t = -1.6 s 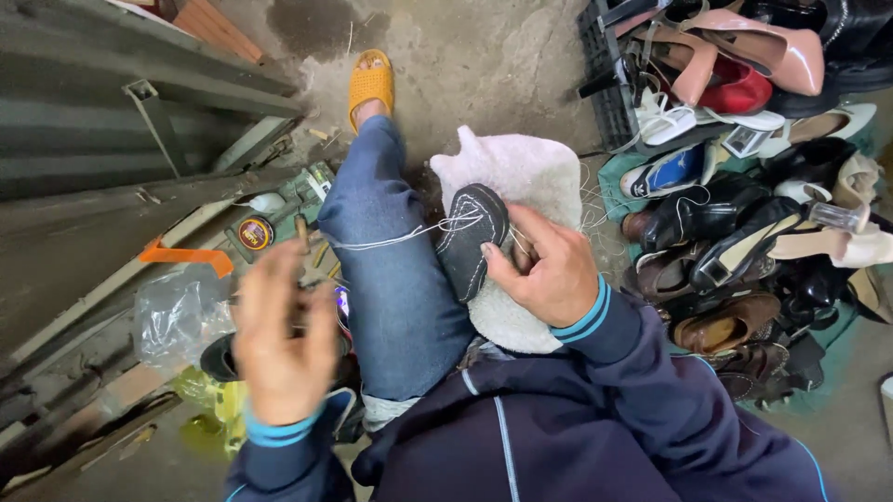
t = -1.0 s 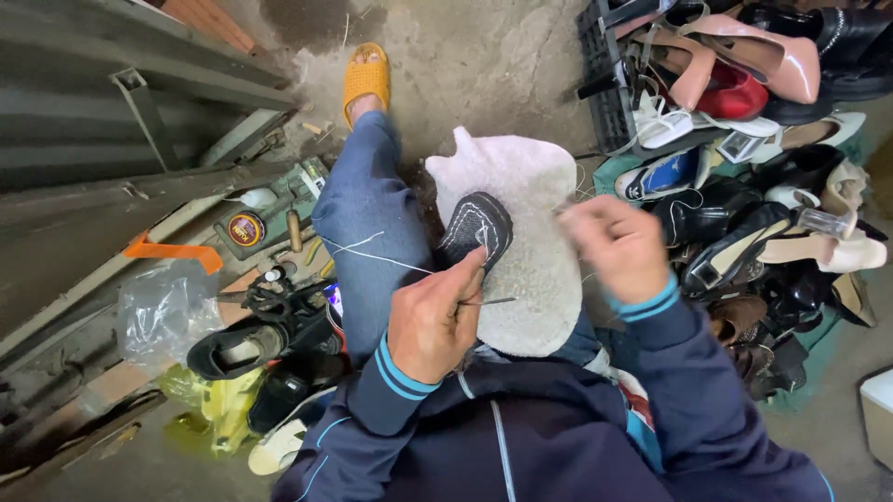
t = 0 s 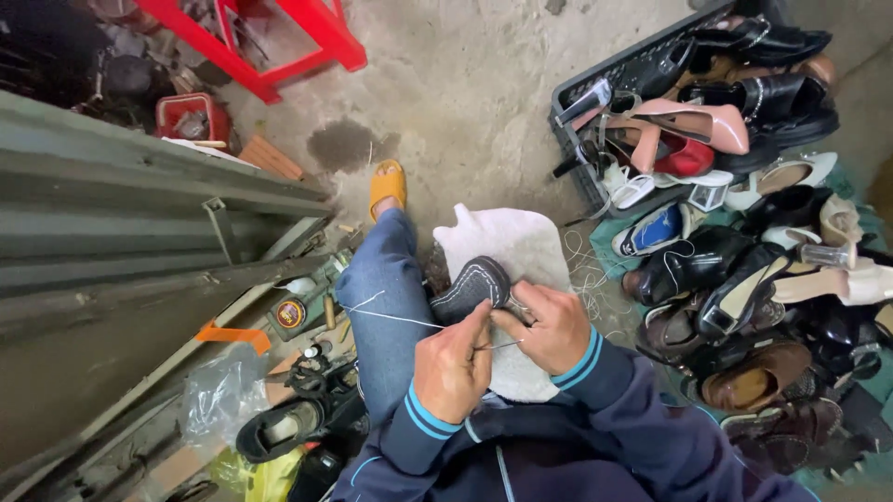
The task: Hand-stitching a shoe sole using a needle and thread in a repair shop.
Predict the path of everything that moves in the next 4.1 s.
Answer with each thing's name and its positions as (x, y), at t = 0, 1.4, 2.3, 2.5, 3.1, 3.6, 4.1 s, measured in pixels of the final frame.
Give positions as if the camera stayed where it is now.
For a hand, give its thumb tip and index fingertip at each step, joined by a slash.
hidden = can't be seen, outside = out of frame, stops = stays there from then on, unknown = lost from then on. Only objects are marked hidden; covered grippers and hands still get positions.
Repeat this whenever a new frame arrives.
black shoe sole with white stitching: (467, 294) (613, 463) (590, 421) (600, 396) (578, 303) (501, 299) (487, 290)
stitching awl needle: (500, 344) (608, 445) (575, 381) (584, 349) (548, 249) (480, 254) (459, 258)
white thread: (395, 318) (446, 483) (446, 392) (458, 350) (482, 237) (460, 308) (450, 298)
left hand: (478, 336)/(487, 302) (584, 501)/(607, 463) (536, 431)/(562, 391) (541, 399)/(570, 359) (520, 281)/(546, 245) (458, 268)/(488, 254) (450, 269)/(468, 259)
right hand: (491, 311)/(528, 314) (626, 421)/(627, 418) (596, 376)/(603, 372) (608, 350)/(604, 349) (564, 271)/(582, 268) (492, 280)/(511, 275) (476, 279)/(495, 280)

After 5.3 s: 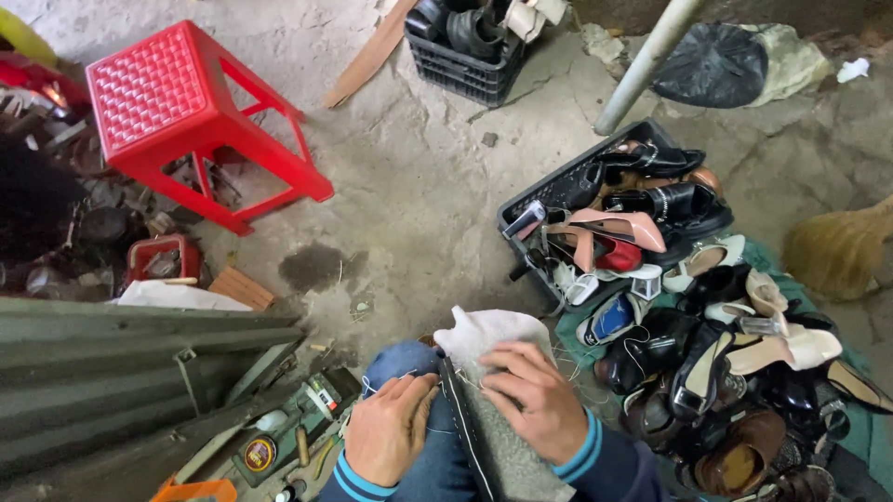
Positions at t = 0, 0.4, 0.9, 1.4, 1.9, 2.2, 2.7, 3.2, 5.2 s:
black shoe sole with white stitching: (465, 427) (468, 428) (472, 427) (471, 429) (468, 426) (467, 426) (470, 430) (472, 432) (469, 400)
stitching awl needle: (438, 383) (442, 381) (445, 378) (443, 381) (441, 383) (444, 380) (441, 383) (406, 415) hidden
white thread: (467, 378) (478, 374) (472, 367) (489, 361) (481, 393) (468, 373) (440, 407) (420, 394) hidden
left hand: (435, 391)/(436, 384) (439, 388)/(438, 383) (441, 386)/(441, 379) (437, 391)/(436, 386) (433, 387)/(439, 389) (432, 386)/(438, 390) (438, 388)/(423, 398) (416, 425)/(379, 446) unknown
right hand: (486, 385)/(486, 384) (495, 379)/(489, 379) (479, 374)/(469, 359) (518, 349)/(514, 335) (494, 393)/(486, 398) (484, 373)/(466, 364) (474, 385)/(443, 365) (488, 385)/(451, 360) (460, 372)/(460, 326)

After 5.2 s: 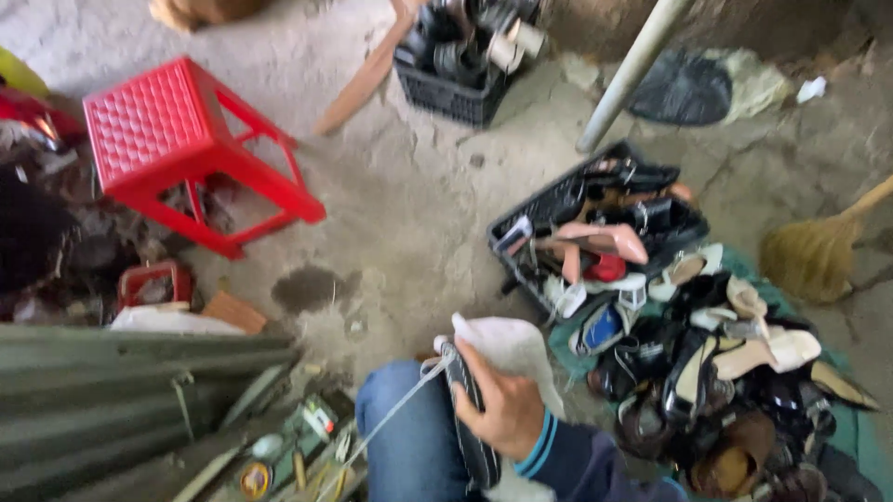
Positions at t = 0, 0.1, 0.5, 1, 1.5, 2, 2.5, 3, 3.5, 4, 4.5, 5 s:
black shoe sole with white stitching: (470, 414) (467, 413) (463, 416) (464, 411) (469, 405) (481, 403) (502, 419) (502, 418) (473, 439) stops
stitching awl needle: hidden hidden (441, 431) (441, 391) (456, 387) (461, 398) (490, 393) (490, 388) (445, 398) (444, 401) hidden hidden
white thread: hidden (397, 408) (426, 384) (486, 369) (497, 387) (422, 401) (426, 399) (431, 394) (517, 364) (551, 339) (476, 402) (476, 389)
right hand: (461, 386)/(459, 341) (458, 387)/(459, 342) (473, 395)/(471, 355) (555, 346)/(563, 375) (476, 396)/(485, 386) (497, 387)/(516, 400) (515, 390)/(538, 404) (507, 395)/(539, 407) (451, 413)/(479, 419) (560, 355)/(571, 351) (490, 413)/(481, 411) (483, 395)/(472, 378)

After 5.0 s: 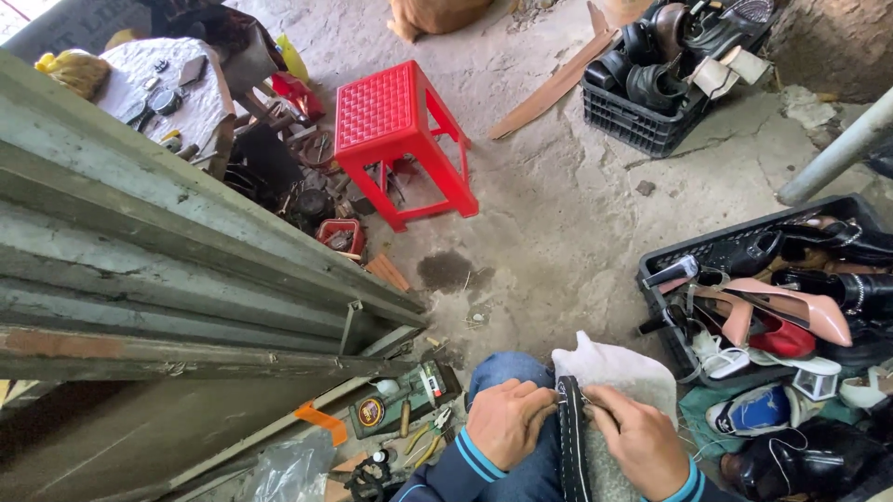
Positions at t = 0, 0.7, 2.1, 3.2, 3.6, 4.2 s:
stitching awl needle: hidden (555, 399) (558, 445) (338, 481) (446, 436) (565, 440)
white thread: (586, 403) (560, 398) (518, 398) (489, 429) (517, 407) (491, 412)
left hand: (554, 403)/(552, 406) (555, 399)/(545, 408) (551, 432)/(543, 434) (337, 488)/(327, 500) (437, 437)/(438, 413) (545, 430)/(555, 410)
right hand: (592, 412)/(584, 391) (592, 425)/(577, 383) (573, 438)/(590, 399) (617, 424)/(617, 420) (671, 411)/(671, 451) (569, 447)/(591, 414)

